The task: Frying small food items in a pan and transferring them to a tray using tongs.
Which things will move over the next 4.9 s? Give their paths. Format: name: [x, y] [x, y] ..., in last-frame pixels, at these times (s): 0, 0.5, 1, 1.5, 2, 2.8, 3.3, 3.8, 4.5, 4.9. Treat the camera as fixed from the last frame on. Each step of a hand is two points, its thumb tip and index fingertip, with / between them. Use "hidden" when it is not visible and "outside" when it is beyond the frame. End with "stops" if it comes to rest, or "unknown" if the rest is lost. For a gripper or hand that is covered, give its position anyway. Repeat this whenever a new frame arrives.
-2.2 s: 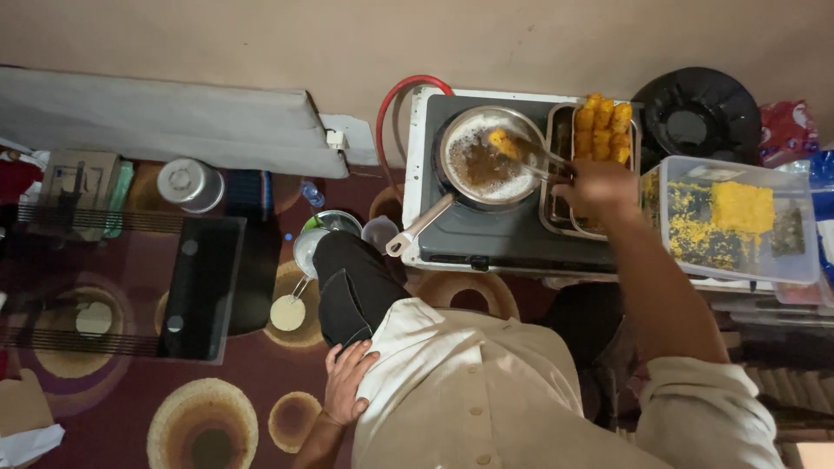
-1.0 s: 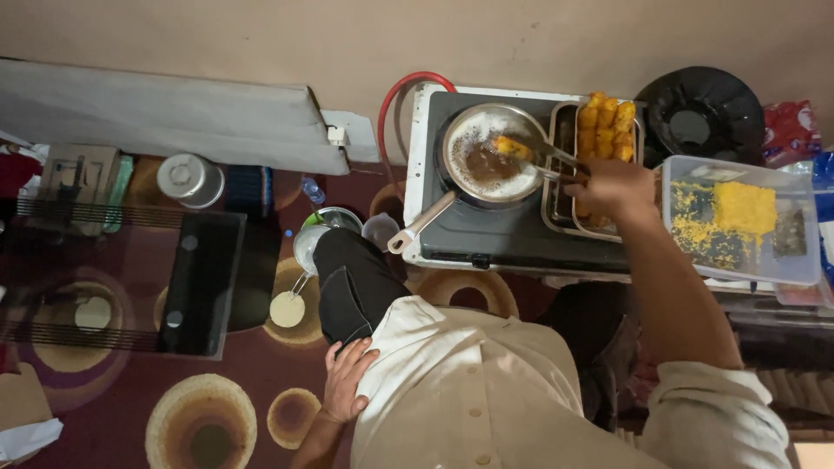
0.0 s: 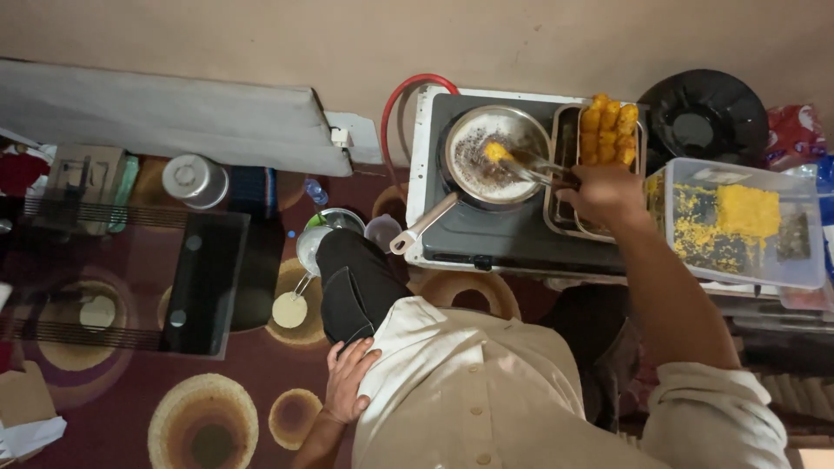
metal tongs with black handles: [540, 169] [568, 166] [620, 182] [615, 199] [611, 200] [614, 209] stops
left hand: [365, 401]/[380, 353] [365, 403]/[379, 354] [362, 402]/[374, 356] [365, 402]/[376, 356] [363, 404]/[374, 356] [486, 332]/[477, 326] [491, 325]/[478, 317] [479, 314]/[482, 307] [490, 312]/[480, 309] [485, 317]/[483, 311]
right hand: [558, 192]/[574, 190] [579, 194]/[605, 178] [610, 217]/[649, 206] [608, 226]/[648, 220] [608, 230]/[631, 221] [448, 295]/[453, 312] [455, 283]/[461, 317] [467, 283]/[453, 282] [465, 293]/[460, 292] [472, 291]/[466, 287]

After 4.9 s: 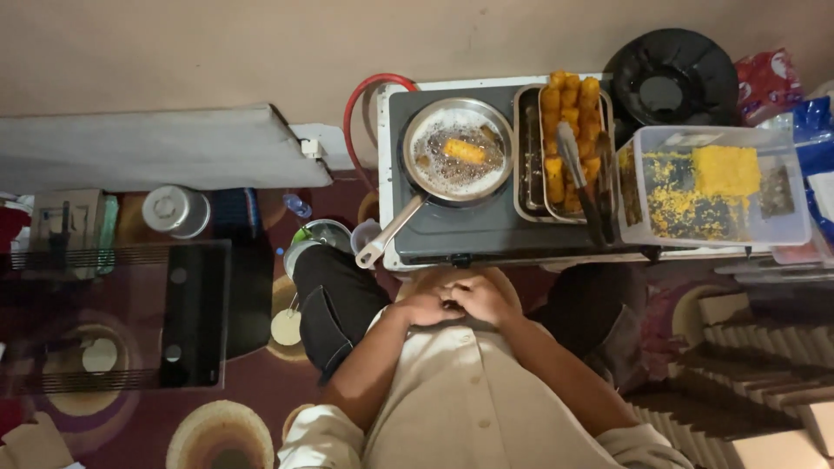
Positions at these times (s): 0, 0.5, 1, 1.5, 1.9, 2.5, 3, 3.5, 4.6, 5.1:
right hand: [448, 288]/[442, 285] [447, 282]/[437, 279] [446, 279]/[435, 279] [456, 278]/[442, 275] [451, 280]/[438, 275] [456, 278]/[440, 275] [456, 275]/[444, 269] [434, 289]/[436, 278] [467, 292]/[465, 265] [577, 215]/[615, 182]

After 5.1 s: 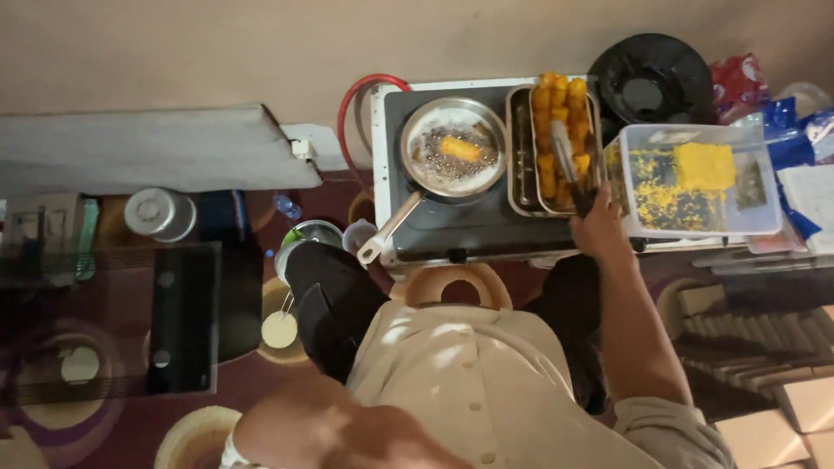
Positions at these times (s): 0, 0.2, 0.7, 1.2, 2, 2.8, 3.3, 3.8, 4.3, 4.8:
metal tongs with black handles: [575, 175] [607, 162] [522, 168] [494, 164] [506, 150] [508, 151] [500, 153] [517, 143] stops
right hand: [575, 216]/[610, 185] [601, 212]/[625, 191] [537, 204]/[561, 185] [516, 189]/[532, 170] [532, 177]/[553, 173] [532, 178]/[550, 175] [512, 177]/[532, 166] [535, 167]/[554, 166] [523, 169]/[536, 162] [532, 168]/[547, 171]

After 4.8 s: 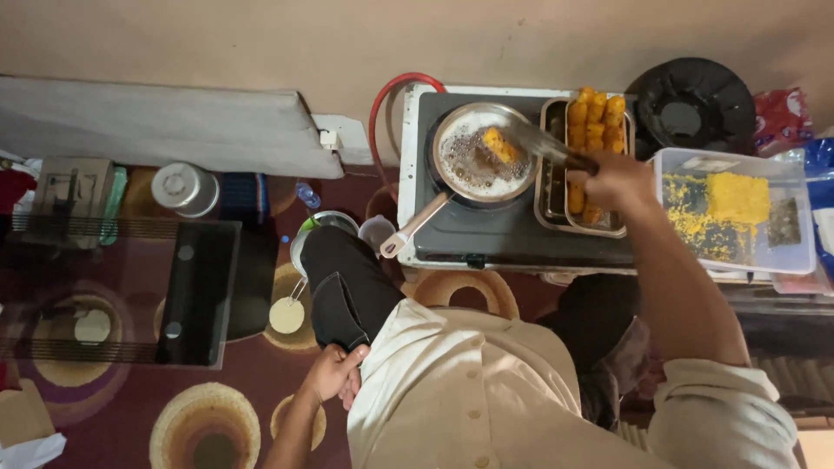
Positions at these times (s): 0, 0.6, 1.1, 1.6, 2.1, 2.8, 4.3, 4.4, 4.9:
metal tongs with black handles: [550, 147] [559, 134] [546, 142] [561, 132] [542, 157] [535, 155] [551, 152] [552, 150] [522, 162]
right hand: [568, 171]/[583, 176] [574, 164]/[584, 163] [562, 165]/[577, 165] [573, 158]/[588, 149] [563, 187]/[575, 174] [550, 177]/[565, 178] [567, 181]/[586, 186] [567, 182]/[585, 182] [538, 186]/[552, 173]

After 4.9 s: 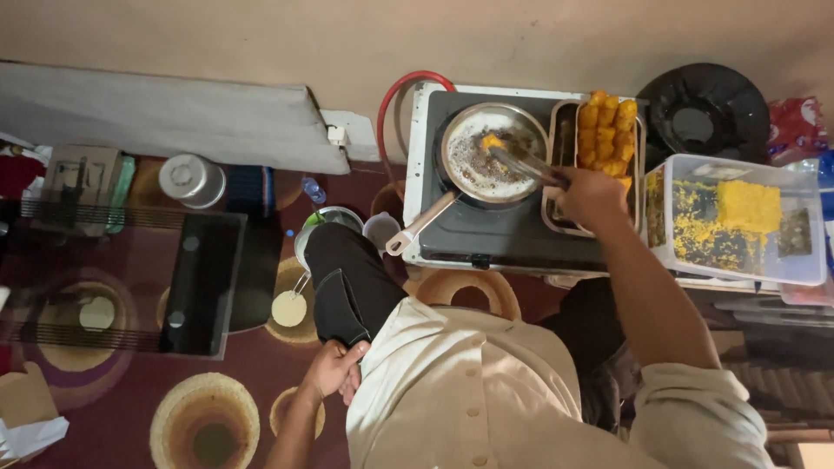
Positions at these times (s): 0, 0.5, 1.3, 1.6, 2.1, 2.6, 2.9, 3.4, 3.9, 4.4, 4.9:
metal tongs with black handles: [529, 164] [566, 157] [614, 190] [608, 195] stops
left hand: [368, 341]/[357, 389] [366, 336]/[355, 383] [361, 340]/[350, 385] [350, 342]/[333, 374] [332, 340]/[330, 357] [345, 347]/[335, 369] [358, 333]/[344, 378] [363, 333]/[350, 376] stops
right hand: [545, 188]/[559, 176] [573, 192]/[601, 181] [606, 222]/[641, 211] [601, 224]/[638, 215] [530, 259]/[533, 239] [472, 309]/[464, 298] [470, 297]/[463, 293] stops

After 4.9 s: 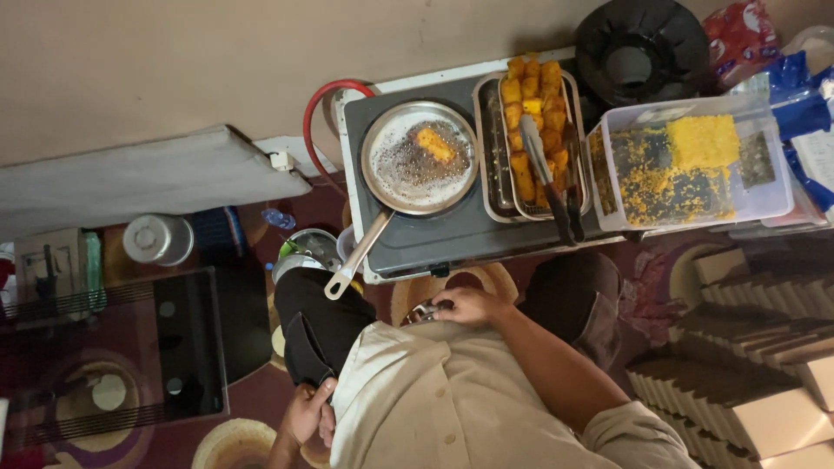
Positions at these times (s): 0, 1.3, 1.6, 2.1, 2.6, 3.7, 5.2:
right hand: [435, 315]/[433, 303] [434, 314]/[433, 303] [434, 314]/[432, 303] [434, 314]/[432, 302] [435, 313]/[433, 301] [434, 314]/[432, 302] [539, 214]/[589, 182]

